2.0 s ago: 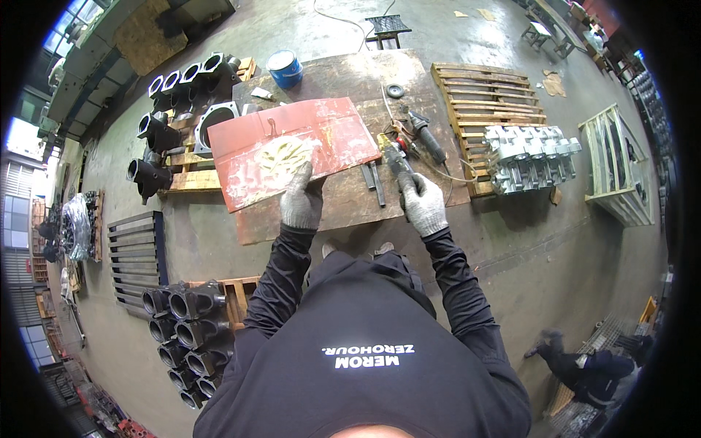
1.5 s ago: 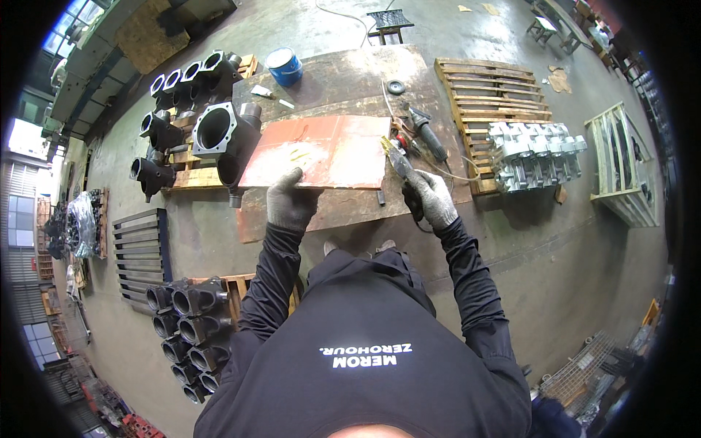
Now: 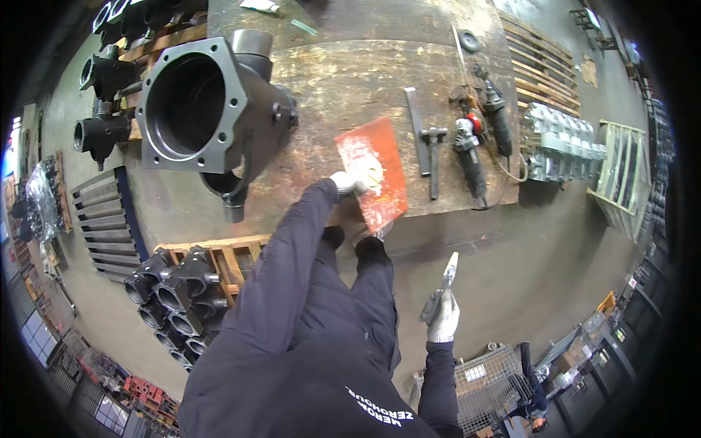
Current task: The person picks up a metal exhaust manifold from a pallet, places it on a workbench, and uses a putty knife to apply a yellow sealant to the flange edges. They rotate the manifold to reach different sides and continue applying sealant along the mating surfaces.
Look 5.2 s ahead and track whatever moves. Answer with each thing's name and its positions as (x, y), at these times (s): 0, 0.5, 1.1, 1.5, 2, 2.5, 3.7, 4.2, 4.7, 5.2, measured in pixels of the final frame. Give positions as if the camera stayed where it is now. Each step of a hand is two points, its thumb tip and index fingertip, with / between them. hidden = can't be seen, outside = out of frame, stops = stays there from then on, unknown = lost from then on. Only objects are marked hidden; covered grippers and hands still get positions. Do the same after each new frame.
putty knife: (445, 287) (400, 247) (394, 207) (372, 178) (336, 144) (295, 142) (291, 135) (289, 138) (292, 136) (284, 133)
dark metal manifold: (225, 115) (225, 115) (236, 114) (239, 136) (242, 159) (236, 163) (234, 156) (234, 157) stops
left hand: (366, 187)/(368, 184) (265, 213)/(262, 200) (211, 15)/(223, 22) (174, 101)/(187, 96) (179, 226)/(186, 200) (191, 253)/(187, 251) (182, 249)/(178, 247) (174, 253)/(175, 249) (180, 258)/(170, 254) (185, 261)/(172, 254)
right hand: (449, 289)/(436, 296) (379, 259)/(383, 258) (372, 213)/(373, 216) (352, 187)/(356, 188) (326, 155)/(328, 151) (298, 148)/(297, 140) (299, 135)/(290, 140) (294, 135)/(287, 143) (297, 132)/(292, 143) (290, 146)/(289, 130)

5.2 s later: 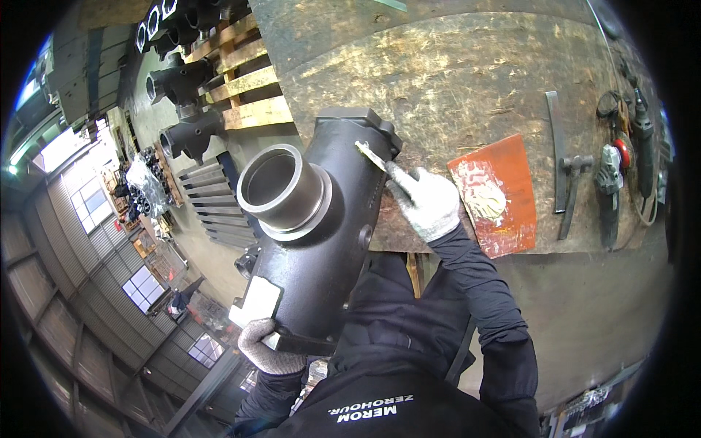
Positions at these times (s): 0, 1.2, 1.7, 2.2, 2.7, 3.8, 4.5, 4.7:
right hand: (396, 185)/(393, 164) (394, 182)/(388, 165) (398, 175)/(393, 158) (392, 171)/(387, 157) (395, 170)/(391, 156) stops

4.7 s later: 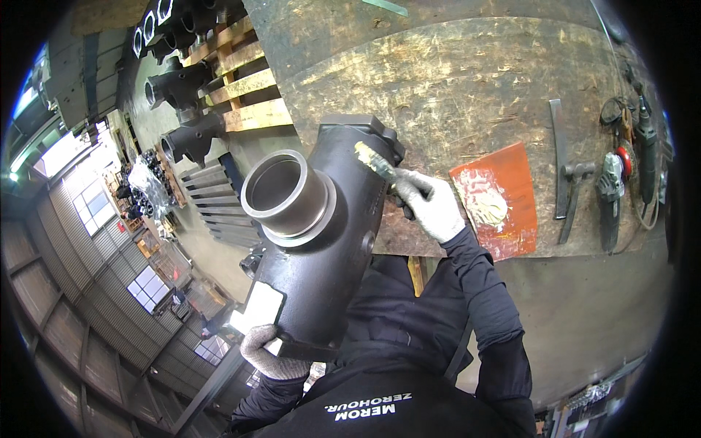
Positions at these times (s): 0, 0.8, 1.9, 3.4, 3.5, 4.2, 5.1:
putty knife: (390, 175) (383, 175) (377, 157) (353, 161) (353, 161) (410, 157) (313, 237)
dark metal manifold: (322, 234) (322, 233) (317, 237) (318, 239) (319, 239) (322, 244) (274, 262)
left hand: (285, 329)/(270, 333) (293, 328)/(266, 332) (283, 330)/(272, 326) (293, 334)/(274, 338) (293, 336)/(274, 338) (321, 334)/(303, 319) (294, 301)/(291, 280)
right hand: (400, 184)/(394, 171) (393, 188)/(392, 171) (386, 168)/(385, 155) (363, 173)/(361, 157) (363, 175)/(362, 160) (419, 162)/(414, 158) (329, 251)/(316, 226)

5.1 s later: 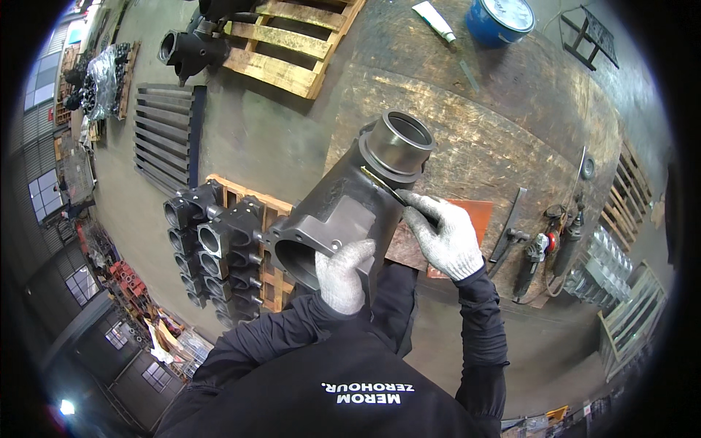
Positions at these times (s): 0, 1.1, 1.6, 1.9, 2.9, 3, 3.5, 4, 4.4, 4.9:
putty knife: (399, 198) (400, 207) (412, 216) (396, 217) (391, 229) (394, 232) (391, 226) (383, 207) (370, 217) (382, 213)
dark metal manifold: (353, 206) (351, 201) (348, 204) (344, 204) (341, 213) stops
left hand: (366, 245)/(360, 227) (379, 254)/(365, 235) (371, 261)/(364, 240) (368, 262)/(364, 238) (364, 274)/(357, 257) (364, 274)/(356, 258) (371, 275)/(357, 253) (372, 273)/(369, 267) (375, 282)/(367, 263) (367, 281)/(363, 267)
right hand: (412, 213)/(405, 192) (412, 229)/(406, 207) (425, 243)/(420, 221) (411, 244)/(403, 219) (406, 257)/(398, 234) (408, 259)/(401, 235) (408, 251)/(398, 226) (402, 227)/(389, 199) (398, 236)/(372, 213) (408, 234)/(381, 211)

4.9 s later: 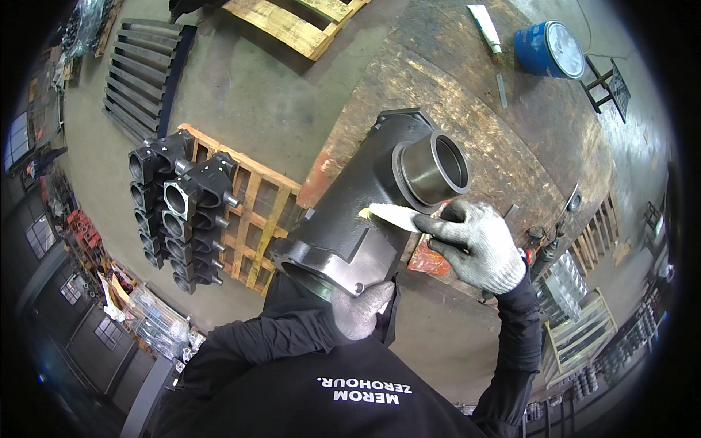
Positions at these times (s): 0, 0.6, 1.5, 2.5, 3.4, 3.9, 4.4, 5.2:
putty knife: (417, 222) (409, 232) (410, 224) (416, 219) (477, 132) (494, 208) (460, 213) (441, 182)
dark metal manifold: (363, 206) (361, 208) (361, 206) (366, 206) (368, 207) (389, 204) (358, 156) (347, 153)
left hand: (387, 288)/(383, 273) (383, 292)/(378, 274) (392, 289)/(384, 275) (398, 299)/(385, 258) (397, 298)/(388, 280) (356, 309)/(360, 283) (253, 219)/(269, 170) (246, 212)/(261, 161)
right hand: (439, 249)/(420, 222) (432, 257)/(414, 232) (433, 246)/(415, 222) (441, 249)/(421, 219) (465, 152)/(478, 124) (468, 226)/(488, 210) (444, 227)/(455, 219) (433, 201)/(443, 184)

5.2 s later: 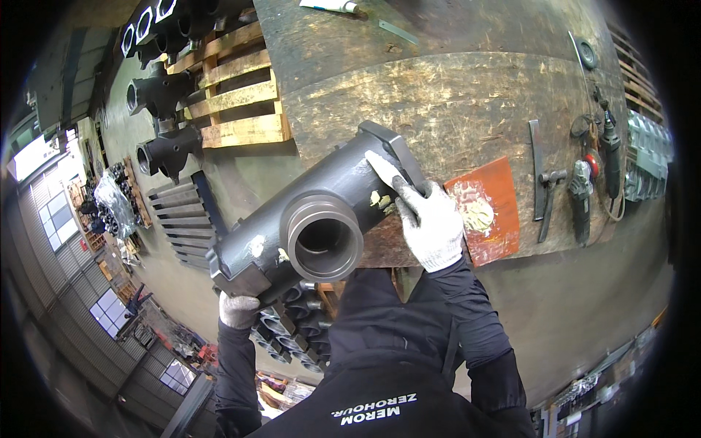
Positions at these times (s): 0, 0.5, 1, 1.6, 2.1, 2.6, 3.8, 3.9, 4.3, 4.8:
putty knife: (398, 182) (403, 188) (413, 198) (408, 149) (478, 266) (462, 297) (377, 315) (373, 318) (398, 300) (486, 268)
dark metal manifold: (313, 216) (316, 217) (311, 220) (309, 260) (347, 252) (368, 254) (353, 261) (352, 263) (355, 270) (369, 249)
left hand: (252, 307)/(249, 266) (246, 298)/(246, 264) (205, 248)/(233, 233) (233, 272)/(256, 245) (290, 314)/(294, 303) (319, 327)/(305, 300) (307, 313)/(294, 286) (310, 314)/(301, 289) (314, 320)/(304, 295) (264, 297)/(272, 276)
right hand: (405, 205)/(401, 182) (411, 211)/(408, 190) (421, 215)/(419, 200) (393, 186)/(399, 161) (450, 283)/(467, 258) (444, 311)/(451, 301) (389, 331)/(374, 299) (383, 335)/(370, 302) (407, 326)/(411, 295) (479, 276)/(490, 269)

